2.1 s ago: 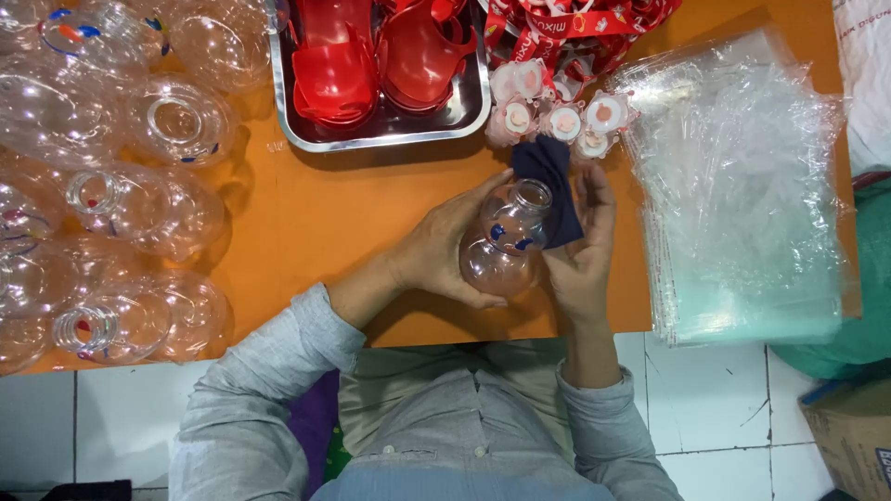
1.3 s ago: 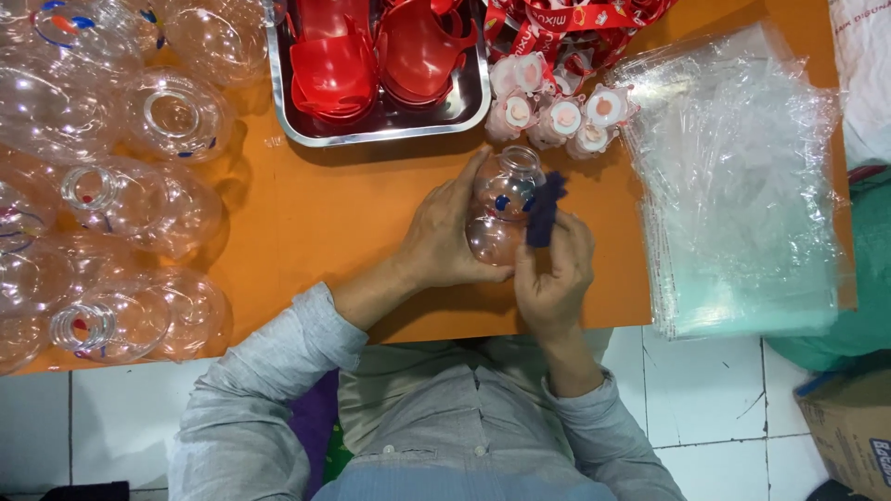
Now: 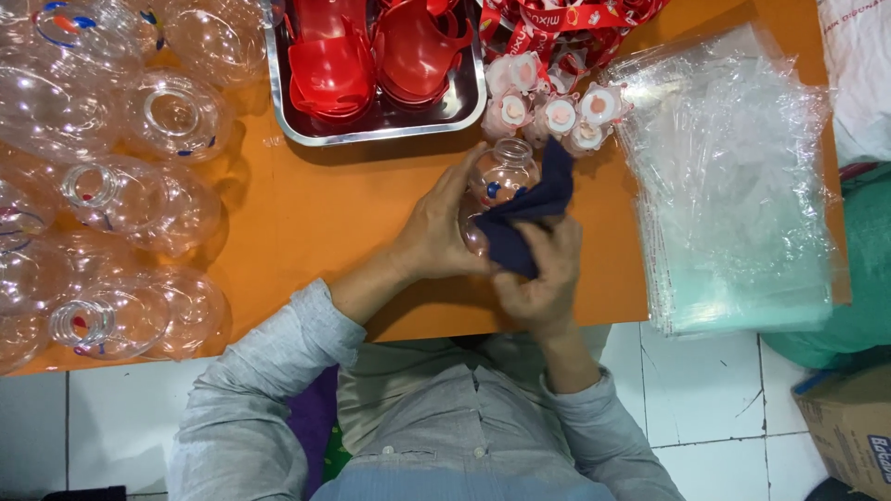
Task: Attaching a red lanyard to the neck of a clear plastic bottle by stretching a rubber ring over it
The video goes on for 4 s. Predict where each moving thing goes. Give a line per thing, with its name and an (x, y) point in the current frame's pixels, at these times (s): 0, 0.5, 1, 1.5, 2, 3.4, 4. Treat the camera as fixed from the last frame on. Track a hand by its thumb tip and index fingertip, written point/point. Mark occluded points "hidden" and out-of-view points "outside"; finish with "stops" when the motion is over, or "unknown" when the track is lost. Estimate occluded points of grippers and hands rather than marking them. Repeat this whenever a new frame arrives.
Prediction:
clear snowman-shaped plastic bottle: (498, 199) (498, 202) (517, 227) (510, 217) (511, 212) (492, 205) (488, 208)
navy blue cloth: (529, 213) (517, 221) (553, 226) (538, 236) (532, 233) (516, 207) (524, 203)
left hand: (506, 273)/(483, 143) (504, 273)/(491, 153) (510, 302)/(511, 154) (516, 286)/(507, 165) (490, 212)/(497, 172) (514, 264)/(470, 135) (505, 266)/(473, 134)
right hand: (488, 264)/(510, 225) (507, 241)/(513, 227) (557, 208)/(516, 208) (539, 239)/(540, 217) (534, 231)/(527, 207) (500, 229)/(533, 186) (538, 228)/(529, 183)

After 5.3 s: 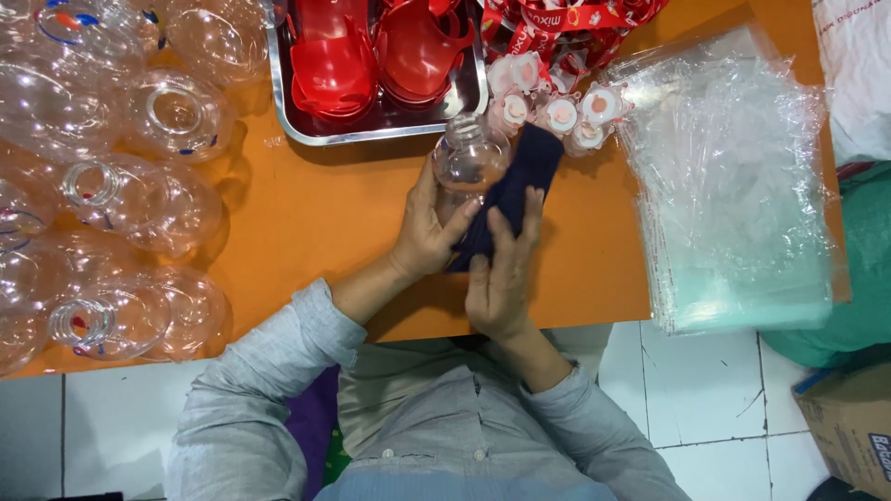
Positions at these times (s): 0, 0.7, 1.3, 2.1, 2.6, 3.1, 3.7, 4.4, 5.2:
clear snowman-shaped plastic bottle: (469, 178) (480, 186) (496, 183) (497, 199) (485, 194) (478, 176) (483, 184) (462, 185) (483, 200)
navy blue cloth: (512, 195) (515, 195) (532, 210) (552, 210) (526, 195) (503, 207) (499, 223) (518, 209) (542, 239)
left hand: (477, 203)/(464, 145) (486, 218)/(468, 145) (486, 203)/(479, 155) (486, 196)/(496, 181) (467, 187)/(479, 155) (471, 187)/(464, 147) (488, 197)/(478, 149) (440, 206)/(440, 148) (466, 231)/(461, 149)
right hand: (481, 254)/(492, 207) (511, 227)/(517, 178) (485, 244)/(543, 169) (550, 213)/(539, 182) (527, 213)/(519, 178) (476, 247)/(479, 211) (503, 228)/(518, 185) (501, 211)/(512, 170) (531, 206)/(513, 199)

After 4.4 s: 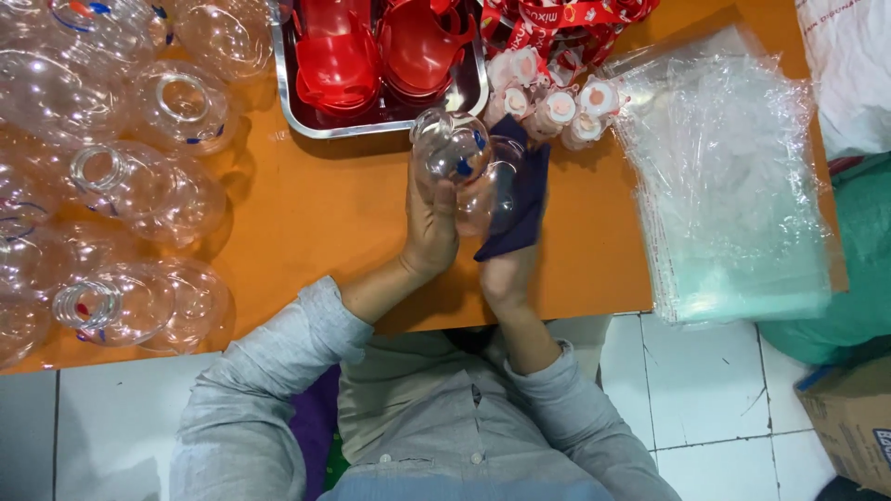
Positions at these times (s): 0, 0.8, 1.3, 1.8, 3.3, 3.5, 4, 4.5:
clear snowman-shaped plastic bottle: (466, 168) (488, 182) (487, 177) (484, 168) (462, 144) (471, 154) (473, 149) (485, 179)
navy blue cloth: (521, 195) (546, 216) (516, 236) (503, 230) (500, 178) (504, 180) (500, 196) (513, 180)
left hand: (445, 188)/(444, 133) (471, 211)/(465, 134) (465, 200)/(465, 126) (463, 189)/(449, 121) (454, 155)/(452, 127) (466, 173)/(461, 126) (465, 164)/(459, 123) (485, 190)/(477, 138)
right hand: (504, 197)/(514, 156) (535, 184)/(518, 177) (505, 194)/(507, 201) (518, 217)/(500, 185) (462, 247)/(476, 197) (504, 215)/(516, 165) (457, 255)/(479, 209) (530, 201)/(516, 164)

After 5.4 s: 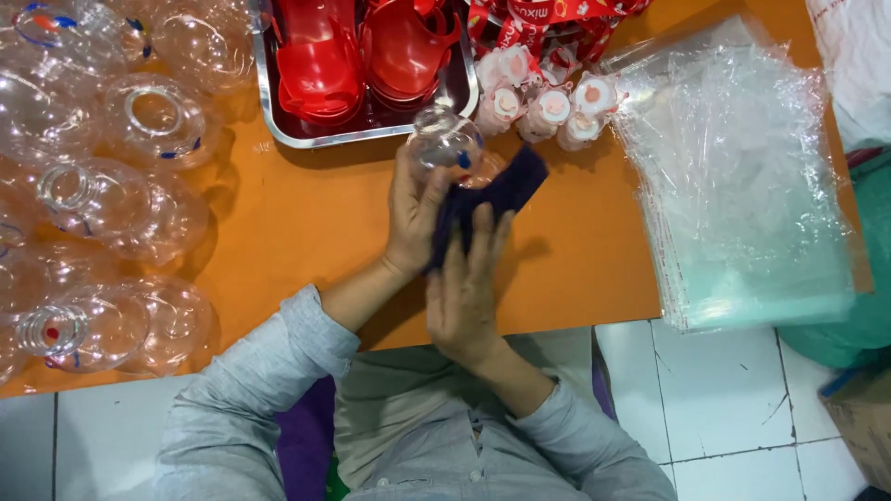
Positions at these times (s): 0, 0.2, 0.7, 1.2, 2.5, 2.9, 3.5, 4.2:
clear snowman-shaped plastic bottle: (452, 159) (446, 153) (485, 198) (469, 181) (444, 166) (470, 204) (450, 170) (465, 190)
navy blue cloth: (489, 199) (477, 188) (521, 216) (498, 229) (481, 193) (508, 189) (490, 194) (495, 247)
left hand: (438, 172)/(442, 140) (438, 160)/(446, 135) (467, 195)/(479, 144) (484, 211)/(441, 131) (460, 169)/(441, 136) (481, 214)/(466, 149) (462, 172)/(447, 140) (478, 201)/(448, 135)
right hand: (435, 269)/(451, 221) (447, 250)/(470, 194) (516, 189)/(498, 193) (514, 198)/(479, 200) (442, 265)/(450, 228) (518, 194)/(494, 176) (449, 253)/(469, 206) (520, 218)/(480, 207)

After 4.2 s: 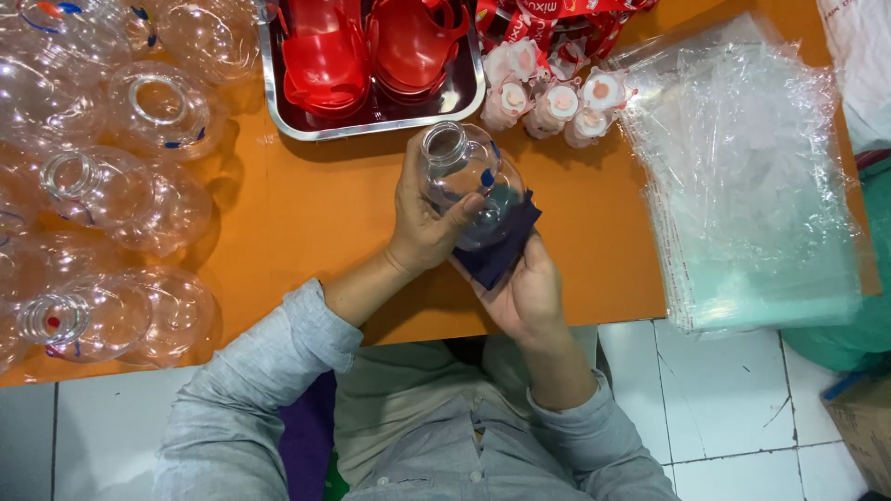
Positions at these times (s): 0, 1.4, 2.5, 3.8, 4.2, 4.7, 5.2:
clear snowman-shaped plastic bottle: (471, 185) (476, 193) (457, 168) (449, 174) (434, 161) (468, 199) (475, 176)
navy blue cloth: (500, 244) (519, 228) (491, 191) (492, 167) (479, 170) (510, 201) (498, 232)
left hand: (484, 197)/(454, 130) (478, 206)/(461, 138) (459, 164)/(455, 137) (486, 188)/(446, 141) (454, 151)/(436, 130) (463, 195)/(468, 131) (491, 199)/(444, 117)
right hand: (525, 215)/(485, 203) (526, 190)/(490, 188) (450, 243)/(484, 188) (487, 204)/(495, 157) (448, 235)/(456, 199) (506, 190)/(494, 167) (513, 182)/(475, 191)

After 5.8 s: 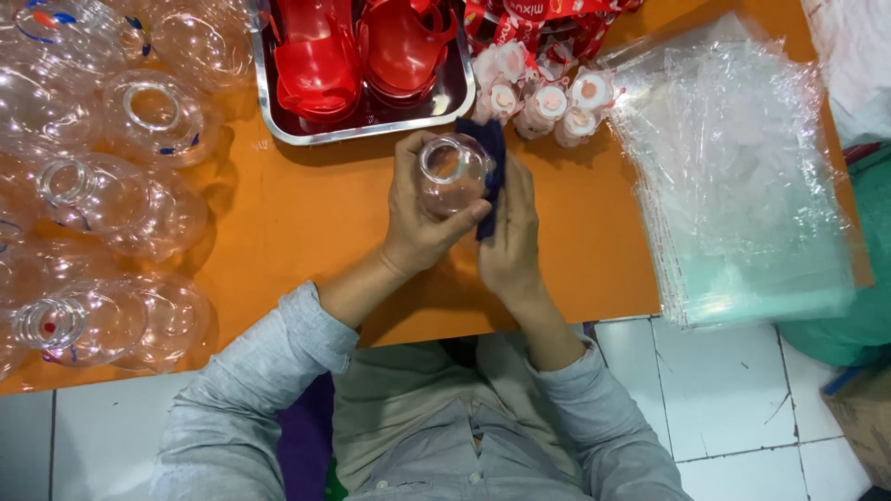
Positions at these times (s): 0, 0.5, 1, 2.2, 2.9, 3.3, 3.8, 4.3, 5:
clear snowman-shaped plastic bottle: (454, 181) (454, 182) (464, 202) (487, 219) (497, 235) (463, 182) (475, 202) (469, 196) (465, 191)
navy blue cloth: (489, 170) (483, 194) (480, 202) (502, 171) (534, 236) (488, 202) (520, 190) (515, 211) (500, 177)
left hand: (490, 206)/(439, 141) (476, 193)/(456, 136) (457, 184)/(456, 112) (517, 273)/(498, 179) (507, 254)/(515, 185) (487, 190)/(459, 136) (490, 225)/(468, 146) (489, 219)/(450, 147) (481, 201)/(466, 137)
right hand: (504, 196)/(490, 149) (474, 222)/(490, 171) (485, 207)/(508, 143) (534, 172)/(490, 169) (525, 202)/(494, 221) (458, 246)/(495, 205) (537, 189)/(504, 181) (531, 195)/(499, 192) (511, 203)/(501, 161)

